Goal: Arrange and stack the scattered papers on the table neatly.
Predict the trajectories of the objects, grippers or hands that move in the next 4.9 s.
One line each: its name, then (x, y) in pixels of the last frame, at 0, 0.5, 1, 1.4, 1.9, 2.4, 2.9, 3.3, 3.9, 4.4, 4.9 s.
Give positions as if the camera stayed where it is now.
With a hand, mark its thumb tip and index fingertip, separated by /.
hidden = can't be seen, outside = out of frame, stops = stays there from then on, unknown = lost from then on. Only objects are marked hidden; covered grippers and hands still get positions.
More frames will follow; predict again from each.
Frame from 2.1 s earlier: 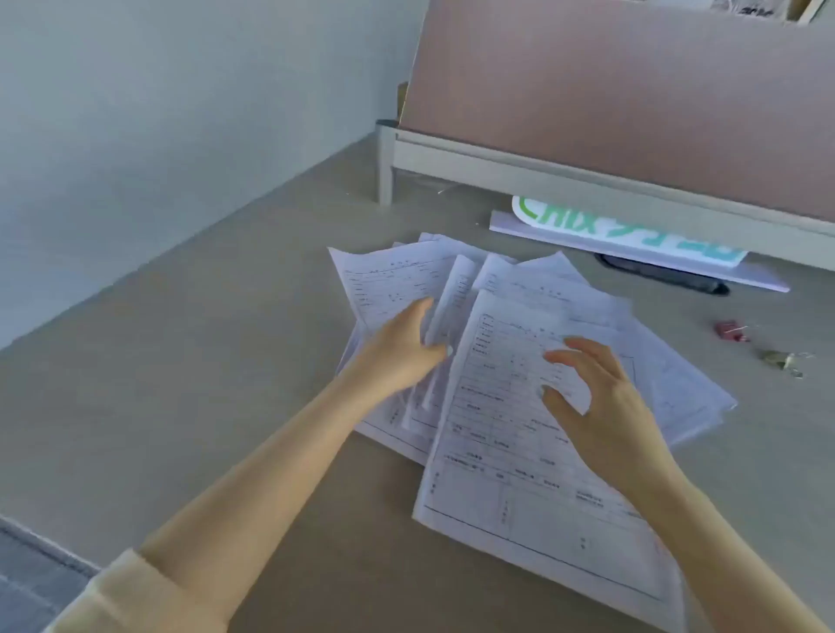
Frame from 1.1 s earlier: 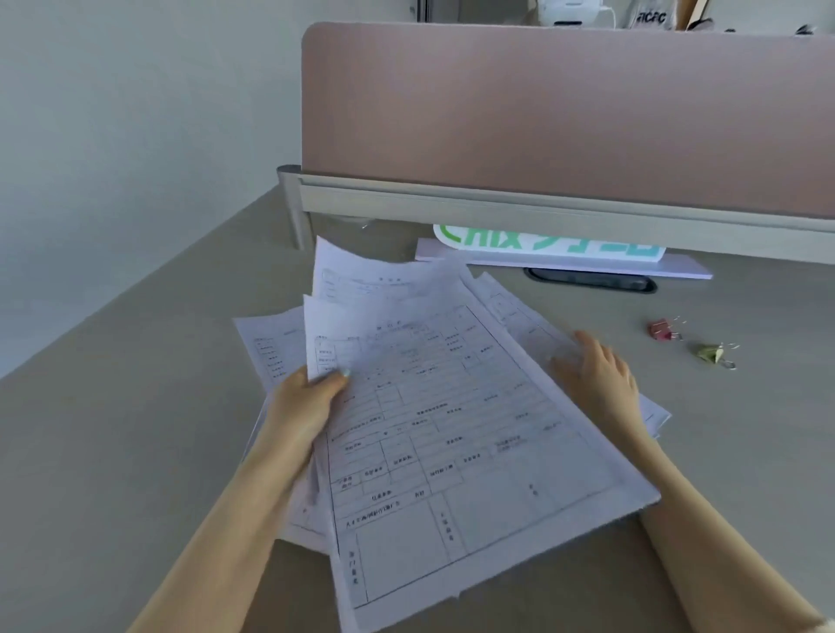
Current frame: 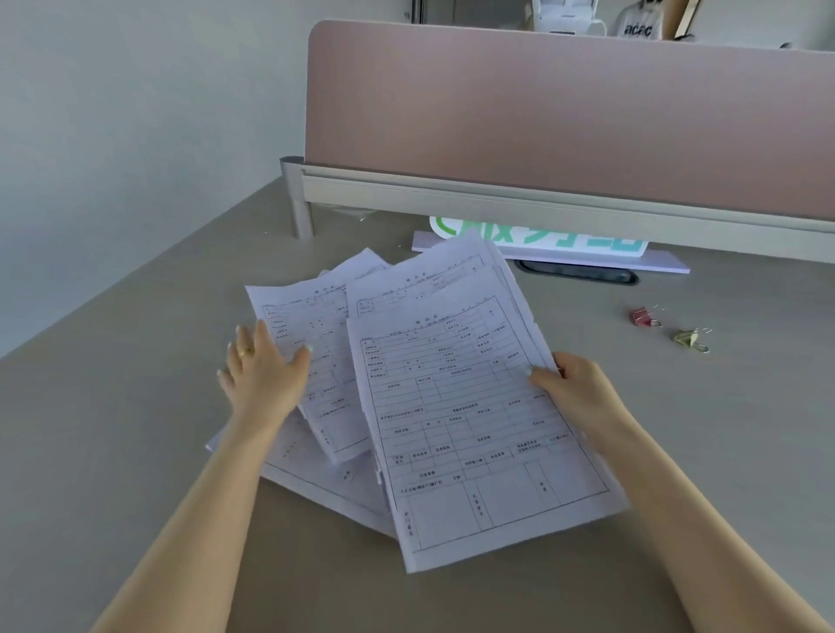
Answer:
stack of printed paper forms: (450, 405) (443, 410) (436, 452) (446, 454) (443, 453) (444, 439) (457, 371) (537, 109) (515, 237) (508, 233) (516, 210)
left hand: (306, 340)/(258, 315) (321, 349)/(341, 346) (335, 360)/(327, 387) (340, 376)/(308, 392) (354, 332)/(333, 331) (360, 320)/(356, 345) (394, 342)/(394, 331) (437, 159)/(436, 141) (416, 112)/(435, 121) (423, 231)/(422, 233) (367, 193)/(405, 192)
right hand: (527, 368)/(534, 389) (509, 376)/(501, 382) (515, 384)/(521, 390) (536, 364)/(550, 378) (551, 359)/(533, 373) (537, 346)/(529, 356) (521, 344)/(511, 341) (645, 105)/(632, 91) (616, 154)/(611, 167) (596, 218)/(580, 227) (621, 209)/(583, 227)

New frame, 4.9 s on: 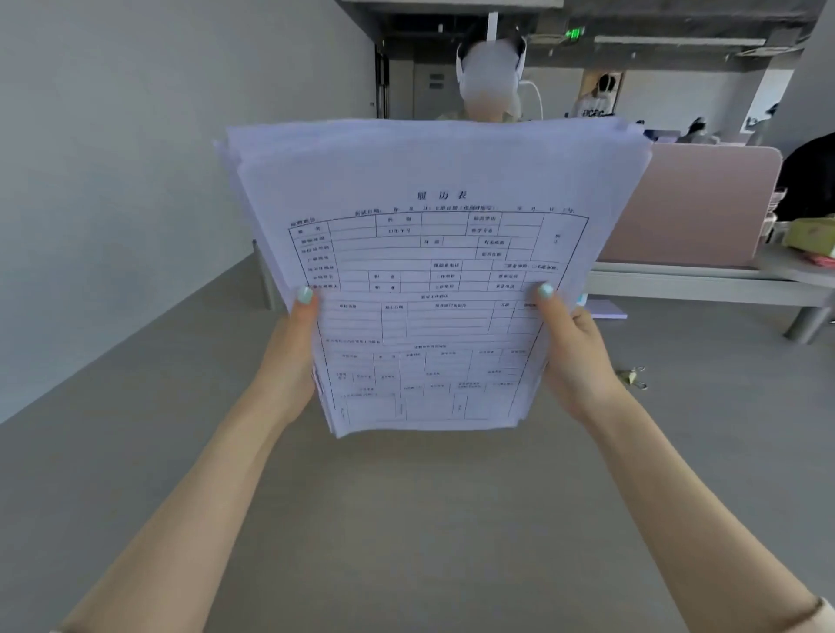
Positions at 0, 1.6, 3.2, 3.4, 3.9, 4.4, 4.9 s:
stack of printed paper forms: (433, 287) (431, 328) (432, 532) (429, 537) (437, 534) (438, 536) (432, 529)
left hand: (315, 281)/(352, 273) (374, 329)/(377, 319) (355, 420)/(377, 415) (346, 415)/(380, 423) (365, 409)/(377, 434) (366, 412)/(379, 432) (349, 416)/(373, 406)
right hand: (523, 279)/(495, 294) (486, 332)/(474, 327) (508, 414)/(503, 412) (504, 411)/(479, 395) (507, 405)/(481, 386) (502, 405)/(508, 408) (501, 418)/(490, 412)

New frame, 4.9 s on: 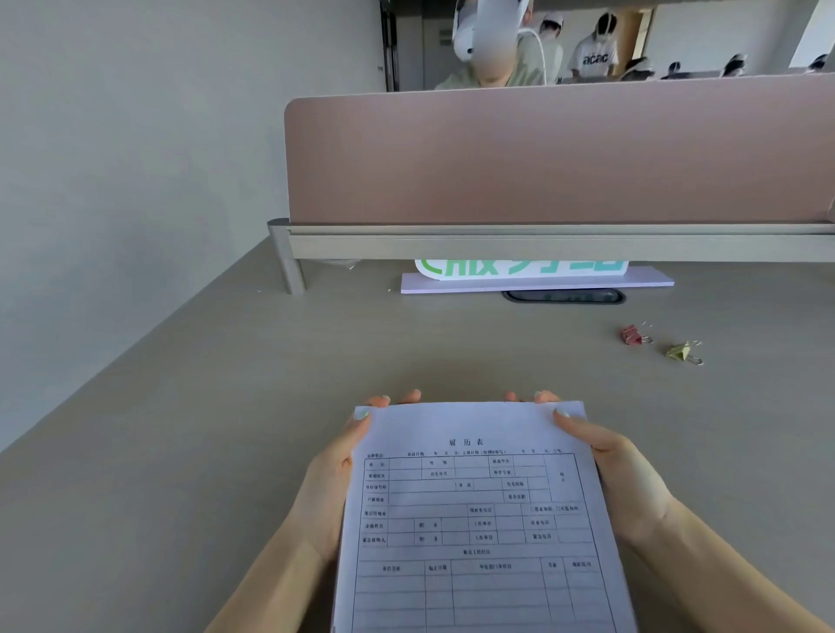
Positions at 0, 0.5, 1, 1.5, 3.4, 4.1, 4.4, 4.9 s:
stack of printed paper forms: (476, 529) (481, 470) (470, 306) (463, 310) (495, 543) (506, 560) (519, 582) (524, 605)
left hand: (380, 410)/(404, 397) (380, 321)/(394, 329) (369, 209)/(405, 226) (388, 257)/(404, 254) (384, 404)/(411, 408) (419, 429)/(430, 449) (423, 418)/(444, 440) (428, 426)/(440, 440)
right hand: (547, 408)/(535, 400) (555, 295)/(544, 292) (562, 219)/(525, 241) (557, 243)/(527, 247) (543, 397)/(532, 391) (560, 395)/(545, 396) (563, 390)/(565, 403) (558, 391)/(567, 406)

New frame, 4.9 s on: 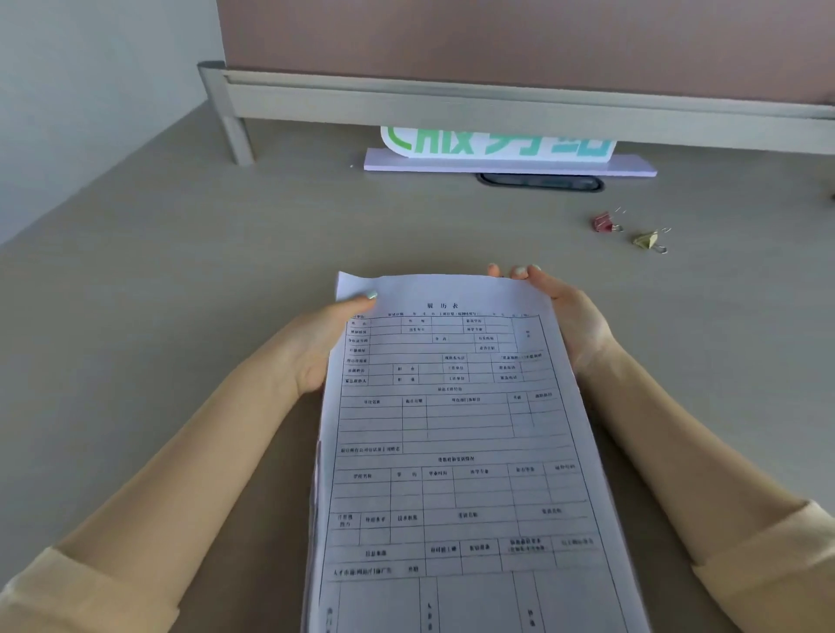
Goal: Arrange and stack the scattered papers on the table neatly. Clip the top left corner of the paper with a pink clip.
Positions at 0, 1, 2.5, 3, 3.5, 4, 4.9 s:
stack of printed paper forms: (463, 454) (470, 415) (479, 429) (475, 422) (477, 420) (476, 418) (468, 413)
pink binder clip: (604, 223) (480, 241) hidden (420, 226) (404, 241) (394, 247) (401, 252)
left hand: (381, 298)/(394, 313) (404, 283)/(418, 301) (414, 275)/(436, 289) (408, 275)/(429, 291) (402, 273)/(424, 284) (403, 269)/(425, 280) (408, 279)/(427, 286)
right hand: (519, 266)/(525, 279) (485, 236)/(477, 250) (393, 255)/(393, 267) (411, 202)/(411, 220) (391, 212)/(395, 223) (381, 218)/(387, 230) (389, 224)/(394, 243)

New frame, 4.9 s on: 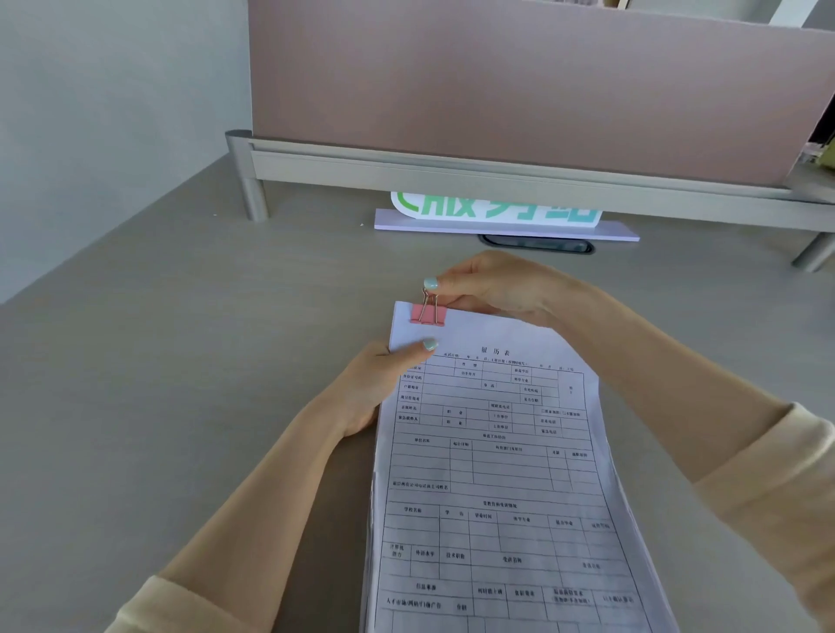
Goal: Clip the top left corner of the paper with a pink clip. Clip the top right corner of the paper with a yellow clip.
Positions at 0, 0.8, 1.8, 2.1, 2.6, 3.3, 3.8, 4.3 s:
stack of printed paper forms: (498, 472) (499, 451) (497, 457) (493, 456) (441, 468) (430, 469) stops
pink binder clip: (428, 313) (426, 303) (426, 315) (427, 319) (376, 330) (347, 347) stops
yellow binder clip: hidden hidden hidden hidden (516, 307) (483, 309) (484, 328) (452, 306)
left hand: (435, 338)/(453, 345) (430, 330)/(450, 348) (416, 297)/(447, 311) (430, 350)/(438, 344) (384, 360)/(393, 353) (463, 312)/(449, 307) (486, 316)/(487, 309) (438, 327)/(438, 317)
right hand: (420, 288)/(421, 305) (426, 257)/(422, 274) (407, 307)/(425, 320) (412, 304)/(435, 326) (516, 286)/(516, 276) (495, 295)/(497, 295) (485, 304)/(473, 310) (469, 295)/(452, 301)

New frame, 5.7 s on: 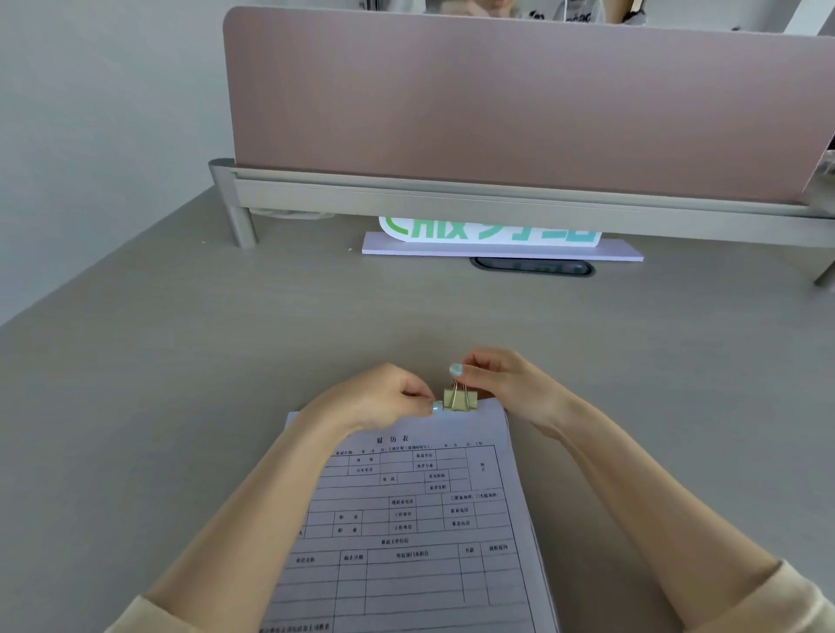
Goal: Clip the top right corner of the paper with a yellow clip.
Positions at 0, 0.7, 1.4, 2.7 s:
stack of printed paper forms: (404, 522) (405, 526) (409, 536) (505, 375)
yellow binder clip: (459, 399) (459, 403) (463, 402) (567, 246)
left hand: (437, 402)/(441, 408) (438, 400)/(442, 411) (445, 395)/(449, 412) (435, 375)/(440, 377)
right hand: (445, 368)/(456, 387) (463, 366)/(455, 401) (456, 417)/(457, 365) (573, 340)/(564, 356)

